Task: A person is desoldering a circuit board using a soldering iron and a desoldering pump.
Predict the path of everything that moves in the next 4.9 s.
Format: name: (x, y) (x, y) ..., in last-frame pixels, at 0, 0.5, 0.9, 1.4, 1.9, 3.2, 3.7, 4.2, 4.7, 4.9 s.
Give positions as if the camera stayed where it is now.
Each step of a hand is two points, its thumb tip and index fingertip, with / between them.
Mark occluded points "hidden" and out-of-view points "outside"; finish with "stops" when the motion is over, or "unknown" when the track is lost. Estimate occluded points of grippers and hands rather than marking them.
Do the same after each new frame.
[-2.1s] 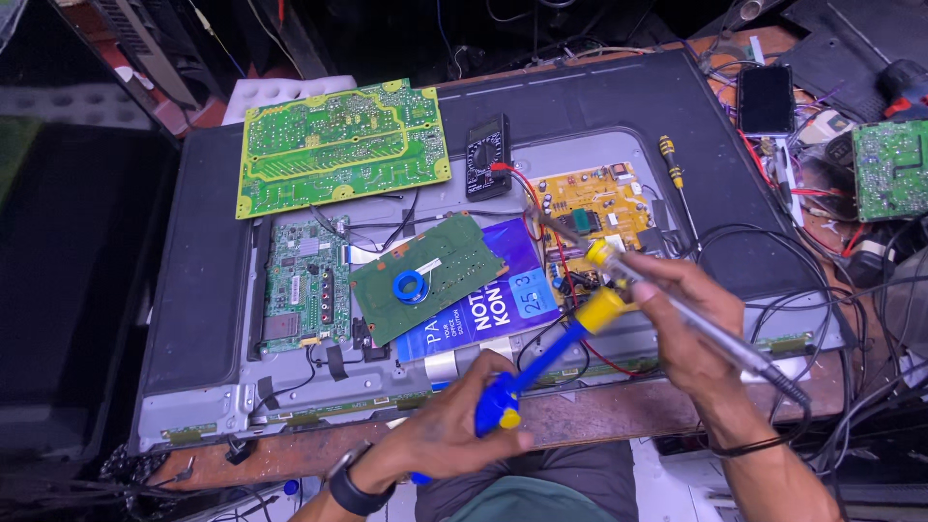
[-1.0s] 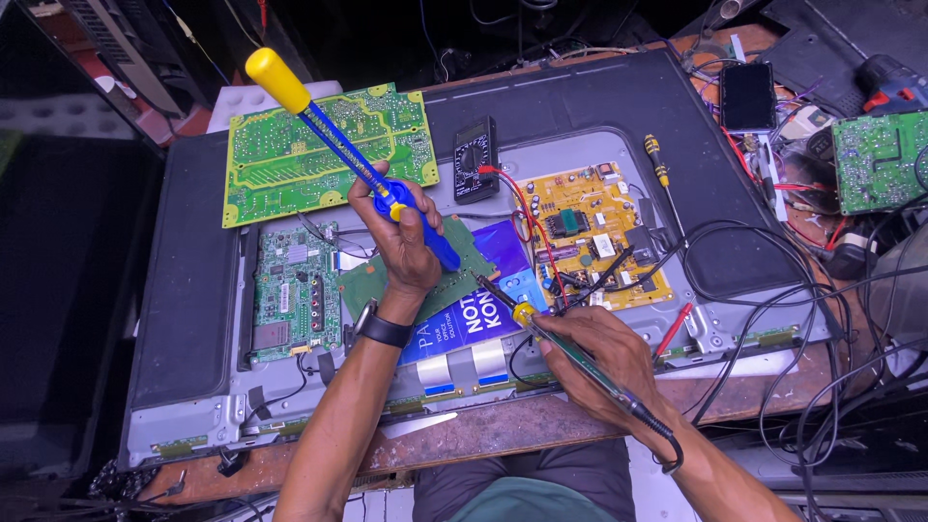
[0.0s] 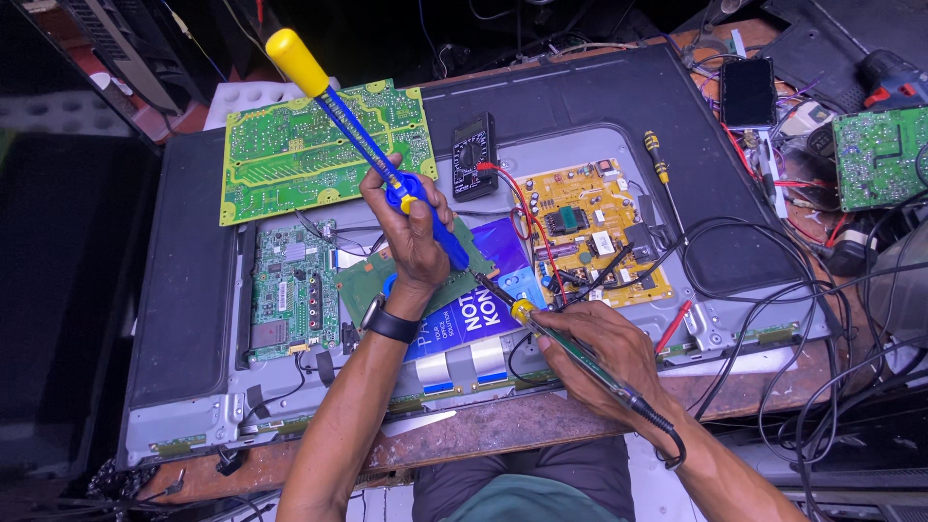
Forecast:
blue and yellow desoldering pump: (389, 174) (392, 170) (407, 212) (477, 339) (506, 420) (362, 161) (385, 161) (400, 161) (422, 164) (450, 194)
soldering iron with yellow collar: (567, 345) (567, 345) (606, 344) (657, 263) (557, 316) (577, 342) (572, 339) (573, 336) (576, 335) (590, 335)
left hand: (419, 202)/(398, 157) (421, 196)/(402, 154) (442, 243)/(421, 190) (452, 381)/(459, 325) (479, 443)/(508, 395) (384, 169)/(375, 140) (415, 182)/(403, 151) (426, 178)/(415, 147) (450, 189)/(438, 154) (477, 221)/(472, 191)
right hand: (551, 339)/(539, 317) (552, 339)/(540, 317) (584, 343)/(576, 318) (651, 283)/(641, 236) (579, 336)/(537, 298) (559, 336)/(549, 310) (557, 333)/(547, 310) (556, 335)/(546, 310) (559, 331)/(548, 305) (574, 328)/(564, 306)

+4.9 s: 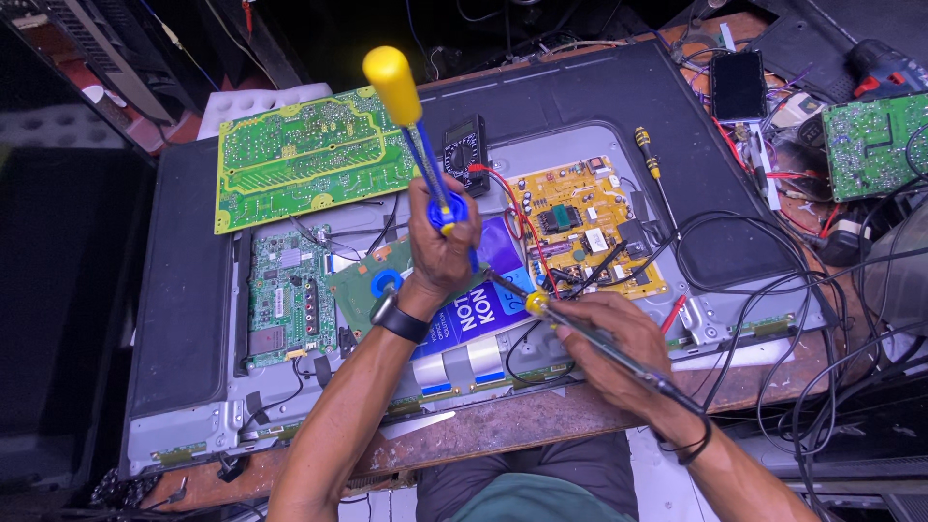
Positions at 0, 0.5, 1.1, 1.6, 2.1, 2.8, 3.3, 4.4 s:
blue and yellow desoldering pump: (439, 196) (303, 239) (478, 419) (533, 404) (386, 294) (360, 181) (365, 179) (446, 203)
soldering iron with yellow collar: (583, 332) (625, 313) (542, 302) (520, 339) (580, 320) (569, 330) (571, 332) (598, 329)
left hand: (466, 221)/(461, 192) (358, 259)/(327, 212) (461, 449)/(474, 406) (515, 422)/(517, 397) (402, 327)/(415, 295) (378, 200)/(377, 162) (382, 199)/(383, 162) (465, 231)/(465, 197)
right hand: (567, 325)/(557, 304) (595, 301)/(591, 271) (540, 316)/(503, 288) (507, 353)/(479, 329) (555, 313)/(544, 283) (553, 327)/(542, 298) (552, 328)/(542, 303) (578, 323)/(565, 297)

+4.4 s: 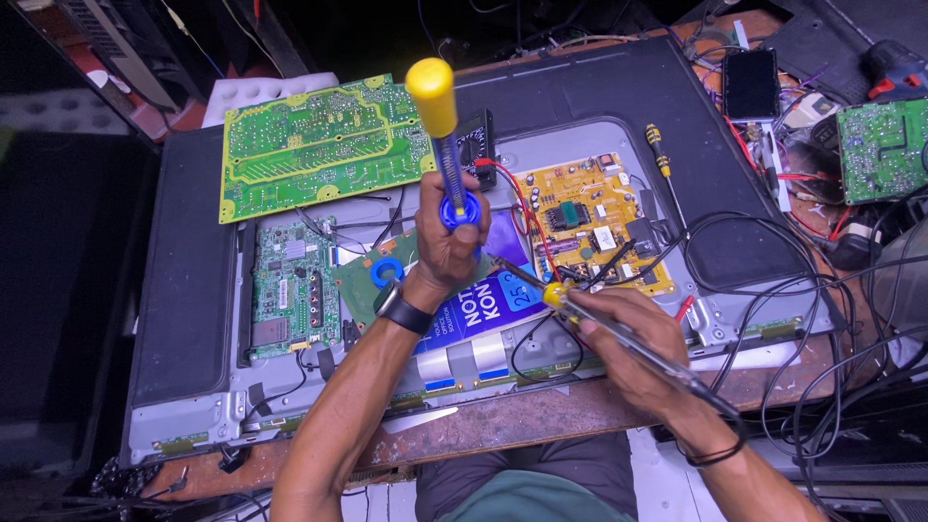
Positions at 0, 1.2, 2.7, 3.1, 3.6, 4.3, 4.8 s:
blue and yellow desoldering pump: (455, 196) (510, 422) (376, 183) (377, 178) (381, 175) (381, 167) (412, 154)
soldering iron with yellow collar: (606, 326) (536, 357) (574, 329) stops
left hand: (474, 224)/(475, 189) (491, 441)/(525, 393) (413, 204)/(398, 168) (411, 201)/(397, 165) (416, 200)/(404, 163) (414, 191)/(404, 157) (438, 173)/(431, 141)
right hand: (586, 320)/(574, 293) (537, 378)/(504, 339) (557, 327)/(546, 298) stops

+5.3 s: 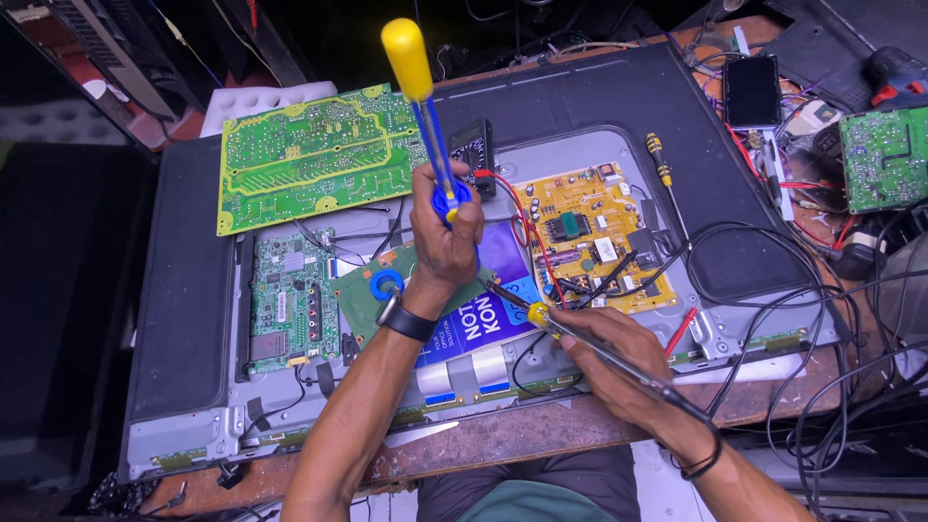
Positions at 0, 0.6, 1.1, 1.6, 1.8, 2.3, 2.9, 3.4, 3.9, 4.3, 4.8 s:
blue and yellow desoldering pump: (445, 184) (353, 189) (491, 409) (494, 437) (504, 436) (354, 230) (389, 188) (390, 187) (393, 187) (392, 188) (412, 173)
soldering iron with yellow collar: (584, 342) (627, 334) (616, 316) (543, 393) (565, 379) (589, 347) (572, 348) stops
left hand: (472, 207)/(467, 175) (402, 194)/(372, 168) (457, 414)/(479, 393) (524, 417)/(521, 422) (540, 418)/(542, 403) (397, 266)/(380, 211) (421, 213)/(404, 173) (421, 213)/(409, 173) (424, 213)/(409, 174) (424, 213)/(409, 174) (441, 194)/(430, 157)
right hand: (569, 337)/(553, 313) (603, 327)/(590, 297) (630, 333)/(595, 285) (545, 418)/(504, 384) (563, 398)/(527, 355) (569, 345)/(558, 318) (555, 344)/(539, 317) stops

